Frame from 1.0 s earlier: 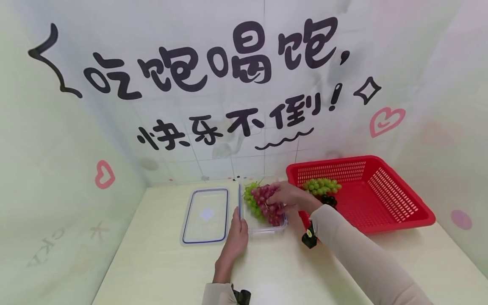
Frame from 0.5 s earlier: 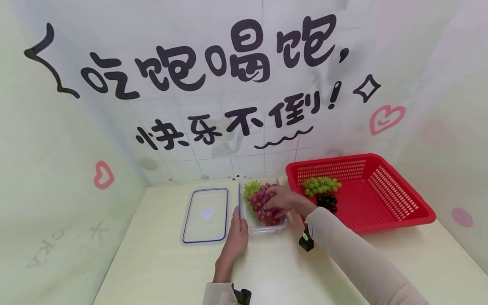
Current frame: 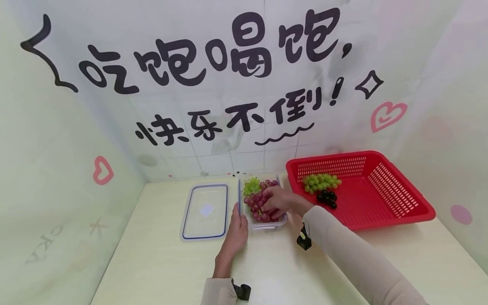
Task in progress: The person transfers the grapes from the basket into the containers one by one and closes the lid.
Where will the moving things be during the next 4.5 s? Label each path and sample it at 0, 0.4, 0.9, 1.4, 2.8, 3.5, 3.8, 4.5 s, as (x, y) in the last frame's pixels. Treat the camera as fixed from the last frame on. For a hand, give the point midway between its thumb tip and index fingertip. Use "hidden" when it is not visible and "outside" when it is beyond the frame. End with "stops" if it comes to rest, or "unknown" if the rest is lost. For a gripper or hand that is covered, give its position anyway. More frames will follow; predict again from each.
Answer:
right hand: (254, 205) (252, 206) (256, 202) (271, 183) (314, 171) stops

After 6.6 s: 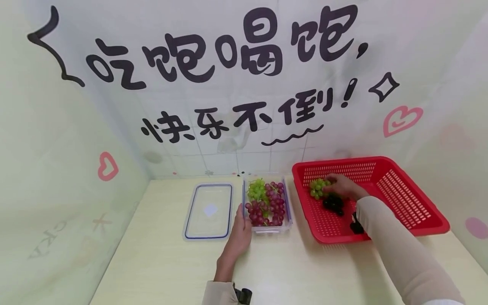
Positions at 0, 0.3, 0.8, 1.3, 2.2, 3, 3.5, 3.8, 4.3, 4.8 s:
bunch of green grapes: (323, 188) (324, 189) (324, 188) (325, 188) (329, 183) (322, 171) (313, 167) (307, 167) (299, 168) (288, 172)
right hand: (315, 185) (314, 186) (315, 187) (318, 188) (320, 180) (314, 167) (306, 163) (300, 162) (293, 164) (282, 168)

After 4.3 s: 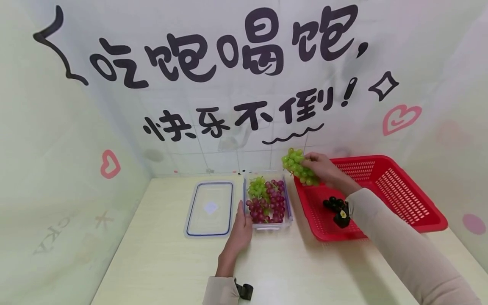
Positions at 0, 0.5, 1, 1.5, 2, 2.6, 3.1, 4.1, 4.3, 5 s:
bunch of green grapes: (300, 167) (289, 171) (284, 175) (279, 179) (276, 185) (271, 190) (270, 192) (270, 199) stops
right hand: (293, 162) (283, 167) (278, 170) (273, 175) (270, 178) (265, 182) (265, 184) (262, 194) (262, 195) (262, 191)

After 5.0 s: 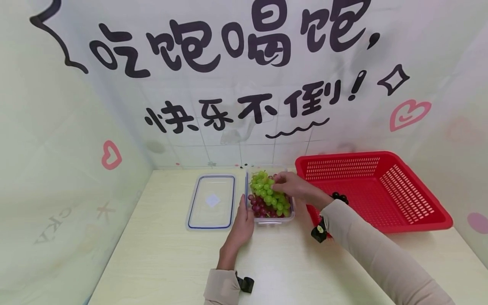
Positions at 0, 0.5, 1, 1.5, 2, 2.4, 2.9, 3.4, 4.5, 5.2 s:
right hand: (265, 186) (266, 183) (273, 177) (290, 168) (307, 169) (316, 178) (327, 184) (328, 190) (325, 196) (326, 192)

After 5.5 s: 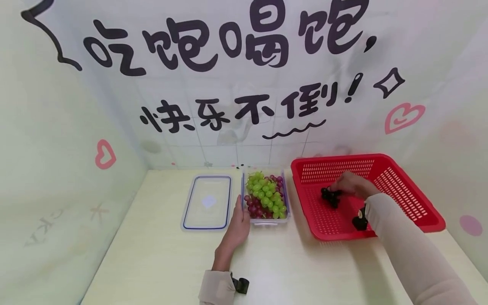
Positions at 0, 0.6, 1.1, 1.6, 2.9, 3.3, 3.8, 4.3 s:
small bunch of black grapes: (331, 197) (328, 187) (321, 179) (314, 173) (285, 162) (278, 164) (271, 174) (262, 176)
right hand: (321, 190) (318, 181) (312, 172) (307, 166) (280, 155) (274, 156) (266, 168) (259, 170)

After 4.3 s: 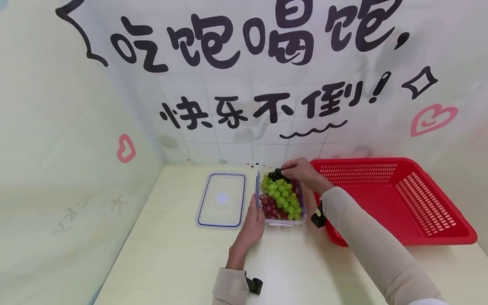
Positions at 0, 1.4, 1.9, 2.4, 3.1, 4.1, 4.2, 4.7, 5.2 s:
left hand: (250, 199) (251, 200) (248, 197) (221, 189) (202, 190) (198, 194) (199, 193) (197, 195) (193, 206)
right hand: (275, 169) (286, 166) (290, 169) (285, 162) (260, 173) (232, 196) (232, 198) (233, 202) (235, 204)

